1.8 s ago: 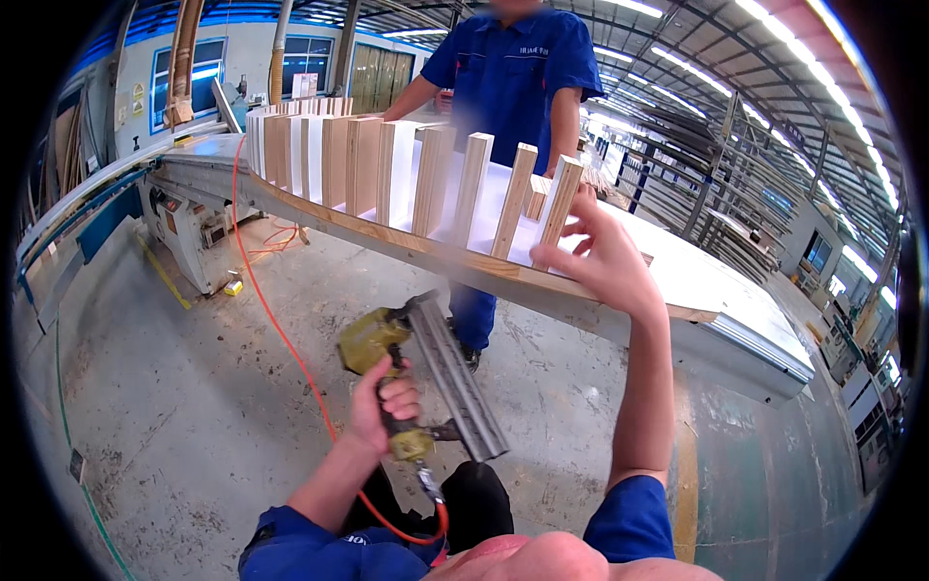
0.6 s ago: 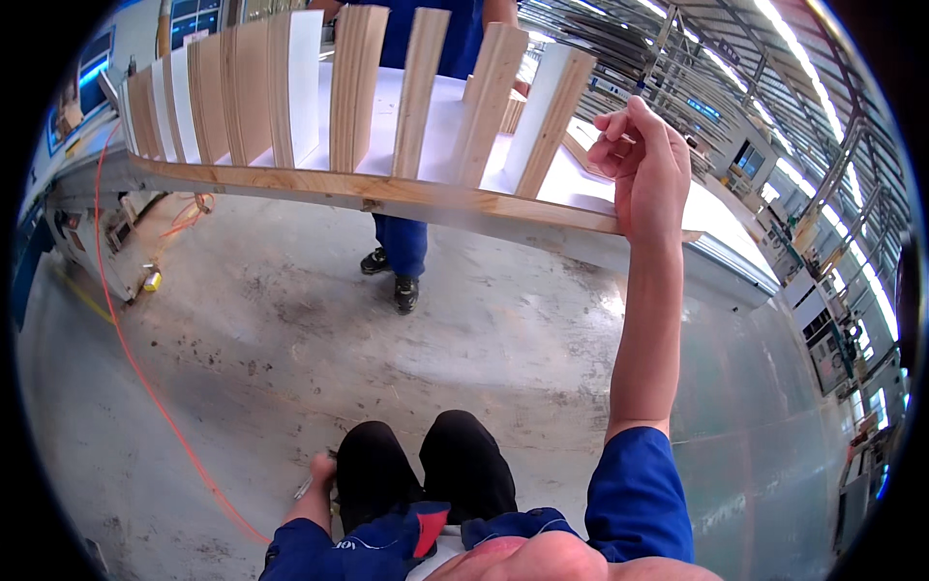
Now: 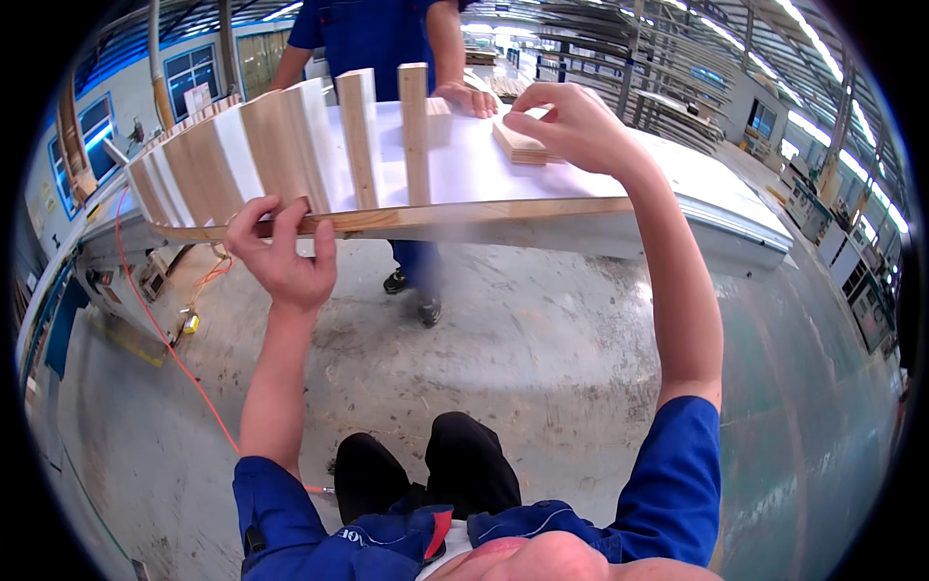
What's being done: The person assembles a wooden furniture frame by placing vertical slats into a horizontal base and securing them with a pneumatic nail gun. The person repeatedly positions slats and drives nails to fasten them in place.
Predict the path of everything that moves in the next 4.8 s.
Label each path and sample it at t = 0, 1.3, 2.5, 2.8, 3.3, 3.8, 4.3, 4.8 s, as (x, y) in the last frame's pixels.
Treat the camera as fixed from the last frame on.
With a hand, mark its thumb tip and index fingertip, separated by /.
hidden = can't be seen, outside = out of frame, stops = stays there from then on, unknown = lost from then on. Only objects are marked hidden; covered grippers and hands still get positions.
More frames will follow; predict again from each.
brown plywood slat: (523, 135) (513, 110) (490, 108) (546, 86) (508, 120) (490, 126) (502, 126) (497, 129)
right hand: (511, 120)/(523, 116) (499, 141)/(500, 105) (488, 118)/(470, 95) (561, 95)/(520, 82) (503, 148)/(494, 108) (482, 185)/(475, 114) (494, 211)/(487, 166) (496, 210)/(482, 167)

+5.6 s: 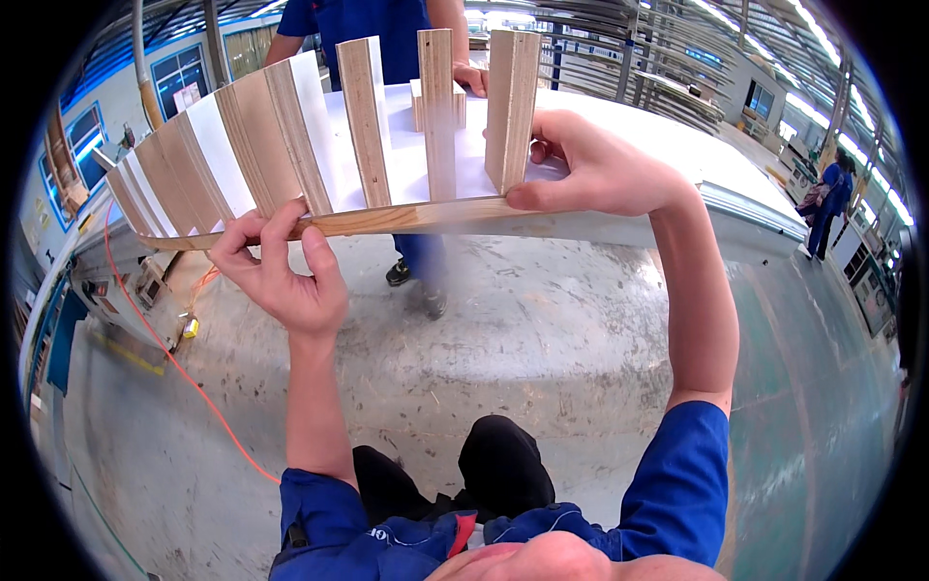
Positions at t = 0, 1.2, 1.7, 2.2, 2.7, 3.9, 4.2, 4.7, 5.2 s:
left hand: (306, 229)/(296, 203) (312, 229)/(300, 205) (312, 232)/(304, 206) (315, 233)/(303, 209) (315, 233)/(304, 205) (445, 353)/(434, 351) (430, 375)/(427, 351) (445, 373)/(444, 357) outside
right hand: (514, 199)/(497, 158) (522, 210)/(502, 161) (537, 28)/outside (512, 48)/(489, 30) (508, 57)/(492, 25) (502, 49)/(504, 24) (495, 54)/(504, 18) (492, 63)/(494, 28) (505, 61)/(510, 18)

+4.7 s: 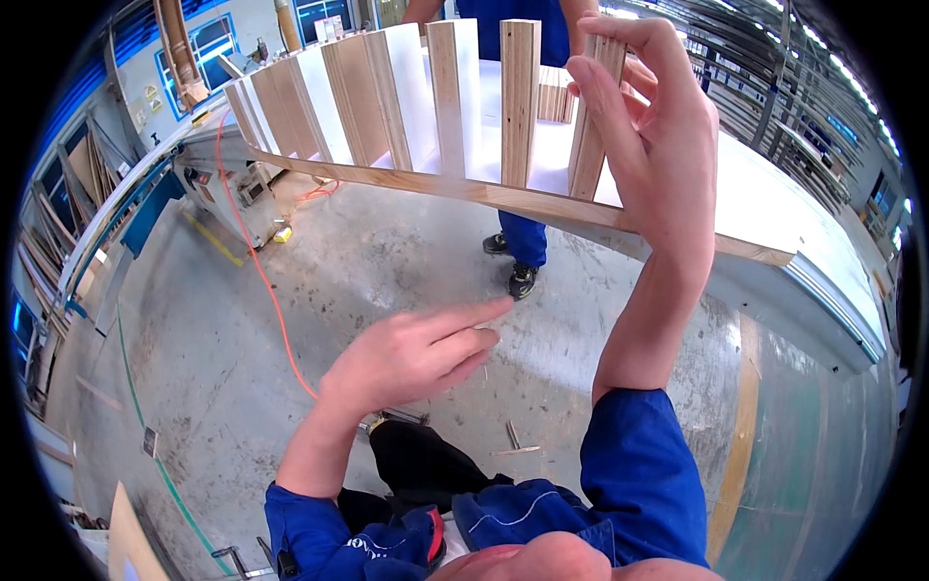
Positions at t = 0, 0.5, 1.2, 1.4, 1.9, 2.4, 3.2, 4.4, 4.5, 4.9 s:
left hand: (479, 349)/(480, 334) (213, 528)/(220, 534) (406, 394)/(404, 391) (415, 360)/(416, 335) (440, 373)/(461, 339) (397, 404)/(398, 384) (381, 464)/(378, 456) (415, 464)/(413, 456) stops
right hand: (580, 64)/(588, 29) (595, 64)/(610, 21) (592, 60)/(602, 30) (591, 64)/(599, 30) (604, 67)/(610, 36) (602, 72)/(606, 40) (585, 70)/(594, 35) (582, 72)/(595, 27) stops

